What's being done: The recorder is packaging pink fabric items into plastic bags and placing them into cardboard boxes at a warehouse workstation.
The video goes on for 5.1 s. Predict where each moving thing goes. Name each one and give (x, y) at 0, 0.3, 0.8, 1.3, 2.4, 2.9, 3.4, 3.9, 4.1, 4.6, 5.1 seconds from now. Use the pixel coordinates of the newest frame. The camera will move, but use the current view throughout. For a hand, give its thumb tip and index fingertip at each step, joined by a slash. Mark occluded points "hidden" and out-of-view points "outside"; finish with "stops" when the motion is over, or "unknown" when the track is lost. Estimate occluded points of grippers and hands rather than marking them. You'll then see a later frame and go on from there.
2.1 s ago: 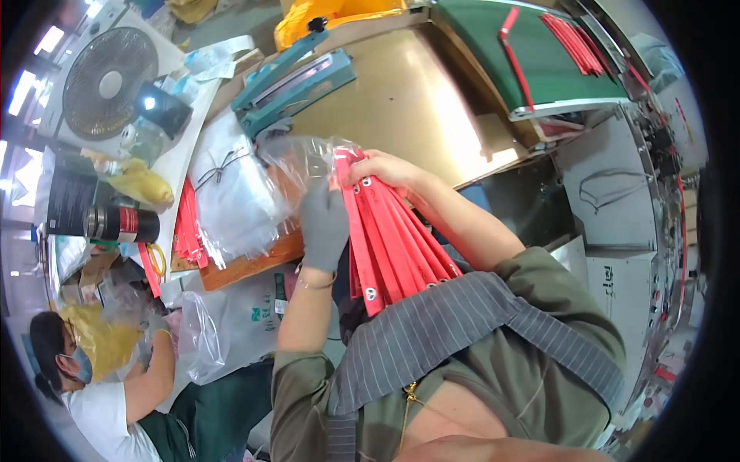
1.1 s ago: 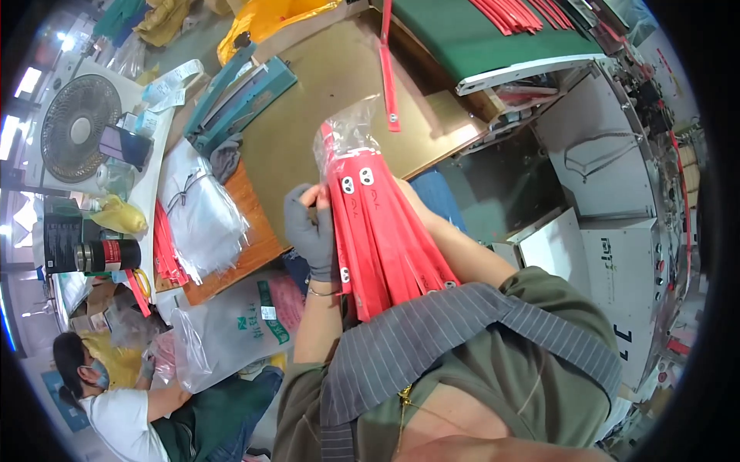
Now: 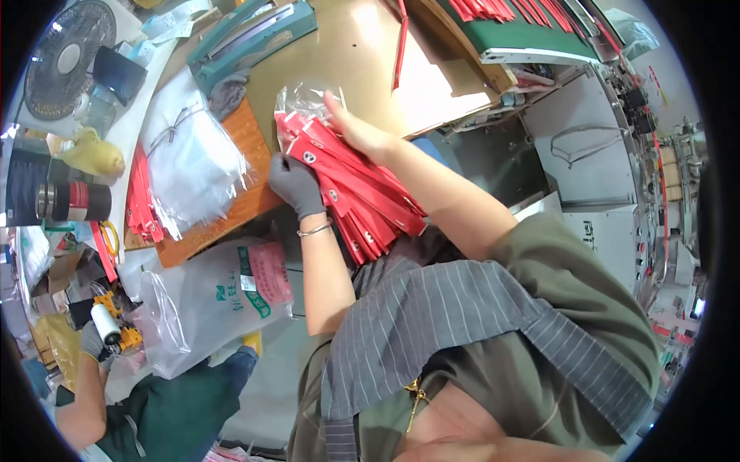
bundle of red chopstick sleeves: (347, 188) (345, 190) (359, 183) (361, 181) (297, 22) (293, 32) (300, 88) (280, 86) (285, 88) (266, 113) (252, 117)
clear plastic bag: (306, 110) (302, 109) (326, 126) (335, 143) (297, 22) (293, 29) (298, 82) (278, 84) (283, 86) (266, 113) (252, 117)
pair of red chopstick sleeves: (400, 46) (400, 46) (400, 46) (400, 46) (400, 46) (400, 46) (400, 46) (400, 46) (400, 46) (348, 78) (343, 64)
left hand: (289, 147)/(296, 154) (276, 147)/(289, 155) (346, 177)/(335, 187) (352, 188)/(341, 207) (222, 22)/(230, 28) (239, 16)/(247, 21) (293, 73)/(285, 67) (266, 67)/(259, 72) (270, 77)/(263, 79) (241, 92)/(228, 92) (372, 67)/(382, 83)
right hand: (313, 111)/(315, 126) (308, 173)/(317, 119) (338, 142)/(347, 116) (439, 213)/(442, 207) outside outside outside outside outside (332, 53)/(345, 42) (399, 71)/(402, 61)

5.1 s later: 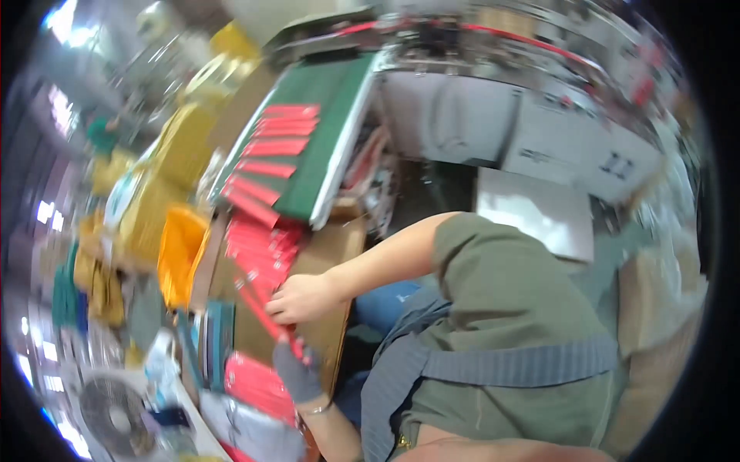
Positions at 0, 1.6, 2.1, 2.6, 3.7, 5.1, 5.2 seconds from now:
bundle of red chopstick sleeves: (264, 248) (264, 248) (264, 248) (264, 248) (264, 248) (267, 261) (268, 264)
pair of red chopstick sleeves: (268, 318) (265, 321) (327, 277) (351, 233) (390, 146) hidden hidden
wooden chopsticks: hidden hidden (292, 228) (383, 113) (443, 111) hidden hidden
left hand: (275, 333)/(290, 328) (299, 344)/(309, 336) (323, 302)/(353, 311) (352, 259)/(355, 258) (397, 183)/(403, 187) (230, 274)/(241, 275) (228, 270)/(243, 269)
right hand: (287, 318)/(282, 310) (257, 218)/(255, 228) (303, 247)/(296, 260) (386, 79)/(372, 88) (440, 63)/(431, 68) (237, 231)/(257, 206) (239, 247)/(260, 222)

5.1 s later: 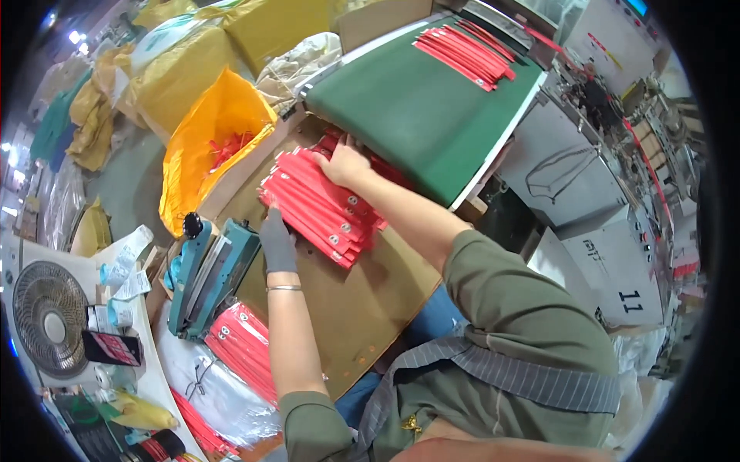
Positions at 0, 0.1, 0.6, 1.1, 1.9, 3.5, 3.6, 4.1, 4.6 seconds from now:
bundle of red chopstick sleeves: (320, 206) (319, 209) (304, 248) (286, 300) (373, 411) (415, 370) (414, 374) (403, 388) (295, 307)
clear plastic bag: hidden hidden hidden hidden hidden (304, 328) (315, 326) (326, 358) (282, 290)
left hand: (270, 203)/(281, 208) (273, 197)/(284, 200) (273, 222)/(285, 217) (311, 313)/(275, 283) (205, 392)/(205, 391) (329, 326)/(320, 328) (340, 334)/(333, 330) (372, 387)/(372, 393) (298, 339)/(292, 365)
right hand: (308, 154)/(342, 135) (299, 175)/(335, 155) (281, 222)/(281, 224) (301, 341)/(265, 277) (309, 397)/(309, 398) (381, 337)/(346, 321) (373, 344)/(341, 334) (381, 350)/(349, 340) (345, 338)/(336, 326)

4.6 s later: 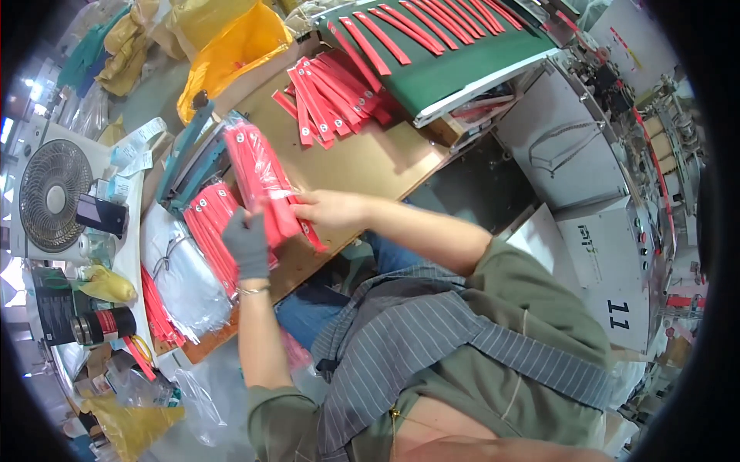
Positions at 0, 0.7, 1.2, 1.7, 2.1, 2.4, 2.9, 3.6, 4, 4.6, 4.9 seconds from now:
bundle of red chopstick sleeves: (266, 185) (270, 197) (270, 197) (270, 197) (270, 197) (270, 197) (270, 197) (270, 197) (270, 197) (270, 197) (273, 209)
clear plastic bag: (259, 167) (264, 189) (264, 189) (264, 189) (264, 189) (264, 189) (264, 189) (264, 189) (264, 189) (264, 189) (256, 188)
single red chopstick sleeve: hidden (279, 135) (314, 190) (380, 183) (415, 197) (324, 247) (330, 266) (330, 227) (356, 165) hidden hidden
wooden chopsticks: hidden hidden hidden hidden hidden hidden (357, 128) (629, 185) hidden hidden hidden
left hand: (260, 213)/(249, 239) (288, 162)/(296, 171) (313, 204)/(322, 208) (377, 195)/(378, 202) (408, 233)/(413, 241) (325, 285)/(344, 297) (317, 267)/(333, 282) (339, 224)/(348, 230) (354, 181)/(355, 200) (264, 238)/(251, 234) (239, 209)/(235, 217)
right hand: (301, 217)/(298, 209) (302, 161)/(306, 167) (586, 130)/(606, 133) (629, 225)/(637, 239) (482, 159)/(468, 152) (305, 196)/(308, 219) (398, 67)/(386, 81) (618, 168)/(630, 166) (560, 172)/(562, 164) (351, 214)/(342, 199) (251, 175)/(248, 163)

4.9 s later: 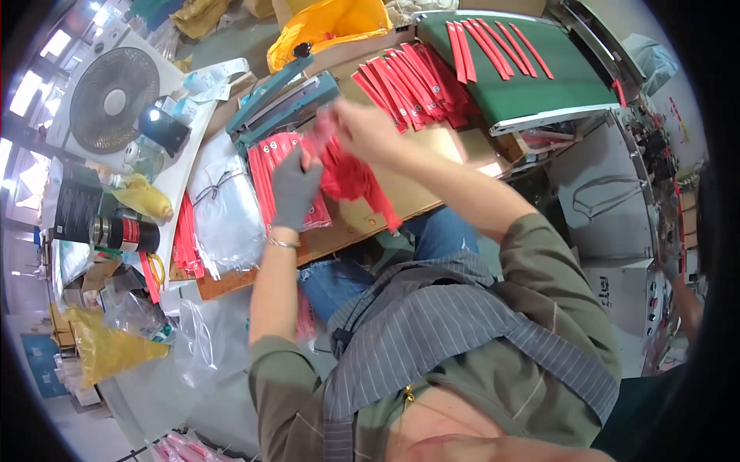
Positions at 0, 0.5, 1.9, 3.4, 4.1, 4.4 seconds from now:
bundle of red chopstick sleeves: (345, 167) (344, 125) (339, 158) (312, 154) (277, 177) (277, 177)
clear plastic bag: (333, 144) (344, 120) (334, 154) (312, 155) (277, 177) (277, 177)
left hand: (314, 157)/(306, 163) (285, 103)/(291, 113) (283, 115)/(292, 111) (286, 128)/(288, 127) (368, 83)/(349, 96) (377, 87)/(351, 97)
right hand: (338, 128)/(338, 117) (366, 68)/(374, 70) (315, 109)/(326, 104) (299, 70)/(308, 67) (422, 60)/(440, 47) (408, 61)/(432, 69)

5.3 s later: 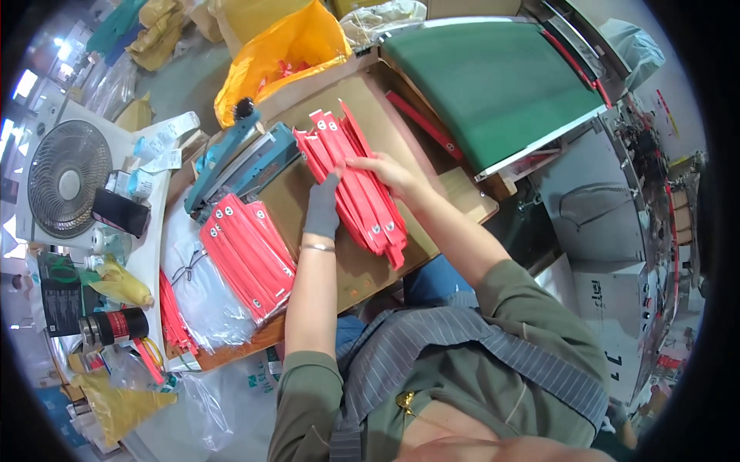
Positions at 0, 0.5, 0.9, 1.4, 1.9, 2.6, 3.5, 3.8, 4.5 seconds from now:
bundle of red chopstick sleeves: (353, 185) (346, 202) (358, 231) (362, 231) (364, 186) (350, 185) (363, 189) (380, 170) (367, 212)
single red chopstick sleeve: hidden hidden hidden hidden hidden hidden (318, 170) (307, 201) (321, 284)
left hand: (338, 165)/(340, 166) (362, 232)/(343, 200) (370, 251)/(348, 217) (370, 249)/(354, 218) (342, 180)/(342, 186) (333, 200)/(326, 187) (329, 190)/(309, 185) (316, 203)/(318, 202) (322, 324)/(341, 326)
right hand: (348, 160)/(344, 161) (366, 234)/(344, 175) (373, 257)/(357, 203) (371, 259)/(361, 195) (361, 166)/(361, 145) (335, 190)/(337, 181) (342, 169)/(344, 171) (366, 138)/(380, 129) (315, 226)/(318, 230)

